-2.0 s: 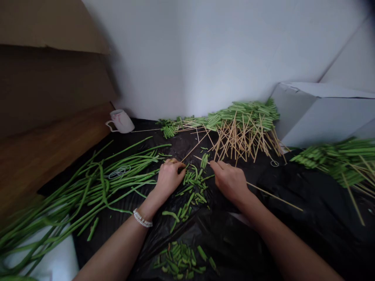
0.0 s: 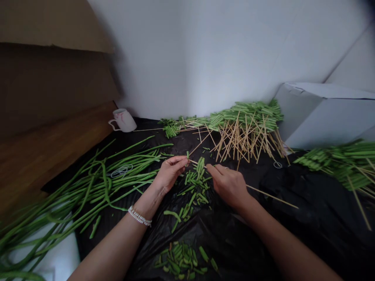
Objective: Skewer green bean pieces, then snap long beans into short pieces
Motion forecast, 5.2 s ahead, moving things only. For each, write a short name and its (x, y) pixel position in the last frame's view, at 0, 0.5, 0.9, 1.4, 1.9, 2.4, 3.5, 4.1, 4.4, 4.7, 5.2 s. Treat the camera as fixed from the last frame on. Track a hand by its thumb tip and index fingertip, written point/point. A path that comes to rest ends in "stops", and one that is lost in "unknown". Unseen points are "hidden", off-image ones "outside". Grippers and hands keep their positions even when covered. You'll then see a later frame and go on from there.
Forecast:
bamboo skewer with green bean pieces: (241, 183) (241, 183) (242, 184) (240, 186) (241, 188) (241, 190) (243, 192) (242, 191) (244, 192) (242, 192) (240, 191)
short green bean piece: (188, 158) (188, 157) (188, 157) (188, 158) (189, 158) (190, 160) (191, 161) (192, 161) (192, 161) (193, 162) (195, 164)
left hand: (189, 161)/(187, 158) (189, 161)/(187, 158) (190, 161)/(187, 158) (190, 162)/(188, 160) (190, 162)/(188, 161) (191, 164)/(189, 163) (192, 165)/(191, 165) (193, 166)/(192, 165) (194, 165)/(192, 165) (195, 166)/(193, 166) (196, 167)/(193, 167)
right hand: (216, 173)/(207, 166) (216, 173)/(207, 167) (216, 173)/(207, 168) (214, 175)/(206, 169) (214, 176)/(206, 173) (213, 177)/(206, 173) (215, 178)/(207, 177) (211, 176)/(205, 177) (214, 177)/(206, 173) (210, 174)/(206, 179) (210, 176)/(204, 178)

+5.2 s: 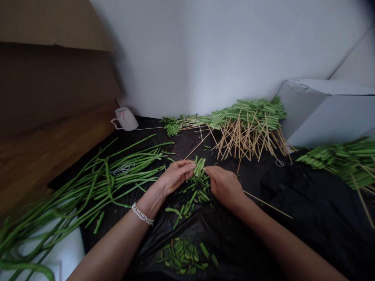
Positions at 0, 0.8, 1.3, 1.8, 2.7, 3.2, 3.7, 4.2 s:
bamboo skewer with green bean pieces: (241, 189) (231, 174) (235, 172) (235, 173) (234, 176) stops
short green bean piece: (196, 162) (188, 158) (192, 152) (191, 151) (189, 156) stops
pale green bean piece: hidden hidden (180, 172) (184, 155) stops
left hand: (197, 165)/(195, 165) (194, 160)/(193, 161) (179, 171)/(180, 168) (183, 160)/(182, 159) (183, 155)/(184, 153) stops
right hand: (211, 174)/(205, 176) (215, 168)/(208, 163) (219, 166)/(212, 161) (219, 167)/(210, 159) (217, 170)/(207, 162) stops

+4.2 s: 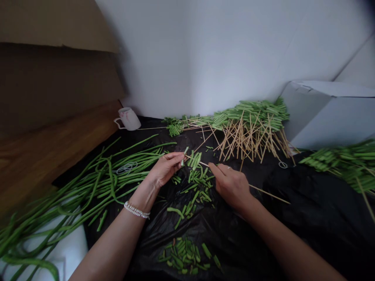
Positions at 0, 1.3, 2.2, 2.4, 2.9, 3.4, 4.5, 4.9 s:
pale green bean piece: (185, 156) (188, 159) (188, 160) (177, 152) (173, 159) hidden hidden hidden
curved green bean piece: hidden hidden hidden hidden hidden (174, 164) (182, 152) (183, 153)
left hand: (186, 156)/(185, 155) (189, 159)/(188, 159) (189, 160)/(187, 158) (179, 153)/(177, 151) (172, 159)/(178, 156) (174, 160)/(177, 160) (182, 158)/(185, 153) (183, 158)/(185, 153)

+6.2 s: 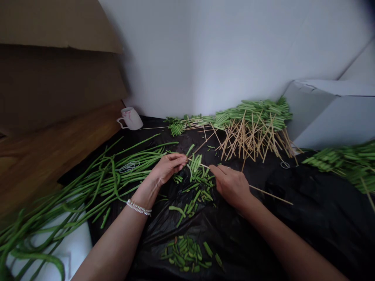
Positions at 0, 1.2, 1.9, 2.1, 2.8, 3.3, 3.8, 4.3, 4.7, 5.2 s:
bamboo skewer with green bean pieces: (240, 181) (240, 182) (241, 183) (240, 182) (247, 174) (247, 175) (246, 174) (241, 177) stops
curved green bean piece: (189, 151) (191, 155) (192, 155) (192, 153) (202, 145) (201, 145) (200, 145) (195, 150) stops
small green bean piece: hidden hidden hidden hidden hidden (192, 182) (192, 170) (185, 155) (186, 155) (186, 158)
left hand: (189, 159)/(186, 157) (191, 164)/(188, 163) (193, 165)/(190, 164) (193, 162)/(190, 161) (200, 189)/(200, 181) (196, 188)/(192, 184) (196, 174)/(193, 172) (187, 155)/(186, 153) stops
right hand: (218, 174)/(209, 170) (219, 176)/(210, 174) (218, 177)/(209, 175) (219, 175)/(210, 173) (226, 165)/(220, 161) (226, 166)/(219, 161) (225, 166)/(218, 162) (222, 170)/(213, 165) (221, 170)/(213, 165) (221, 173)/(212, 170)

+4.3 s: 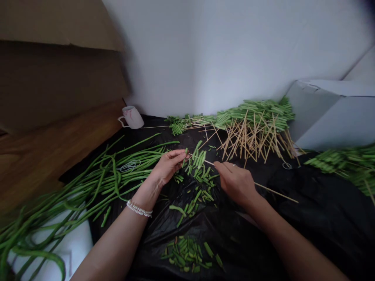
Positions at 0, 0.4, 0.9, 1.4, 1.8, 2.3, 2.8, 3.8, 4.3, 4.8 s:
curved green bean piece: (196, 149) (196, 149) (195, 152) (196, 153) (196, 153) (203, 145) (202, 146) (197, 149) stops
small green bean piece: (186, 155) (187, 155) (187, 158) (190, 159) (191, 160) (198, 148) (197, 150) hidden hidden hidden
short green bean piece: hidden hidden hidden hidden hidden hidden (196, 177) (188, 154) stops
left hand: (188, 155)/(187, 153) (189, 156)/(188, 153) (190, 156)/(188, 155) (191, 159)/(190, 157) (193, 160)/(192, 160) (198, 169)/(196, 170) (197, 180)/(195, 178) (191, 159)/(191, 153) (186, 155)/(184, 151) (187, 155)/(186, 152)
right hand: (223, 170)/(214, 165) (222, 170)/(214, 165) (222, 173)/(213, 170) (221, 174)/(213, 173) (220, 174)/(212, 173) (226, 165)/(220, 161) (223, 167)/(217, 163) (221, 170)/(214, 166) stops

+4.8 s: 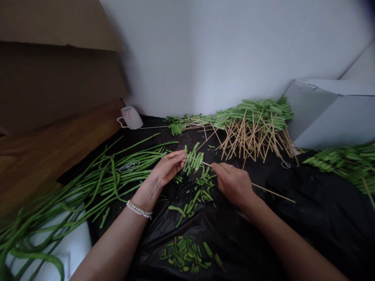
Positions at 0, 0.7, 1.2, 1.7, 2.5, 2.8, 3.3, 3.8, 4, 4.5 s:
bamboo skewer with green bean pieces: (240, 178) (241, 179) (241, 179) (241, 180) (208, 150) (213, 128) (216, 130) (220, 130) (225, 129) (247, 115)
short green bean piece: (186, 152) (187, 153) (188, 155) (189, 157) (166, 140) hidden hidden hidden hidden hidden
left hand: (186, 155)/(185, 152) (187, 156)/(186, 153) (189, 157)/(187, 155) (190, 158)/(188, 158) (168, 143)/(165, 143) (161, 138)/(172, 139) (172, 144)/(179, 145) (174, 145)/(180, 146) stops
right hand: (220, 171)/(212, 167) (219, 170)/(212, 166) (220, 172)/(212, 168) (221, 173)/(212, 170) (233, 157)/(226, 151) (237, 152)/(230, 154) (241, 145)/(235, 146) (226, 156)/(220, 154) (225, 157)/(221, 151) (237, 148)/(238, 138)

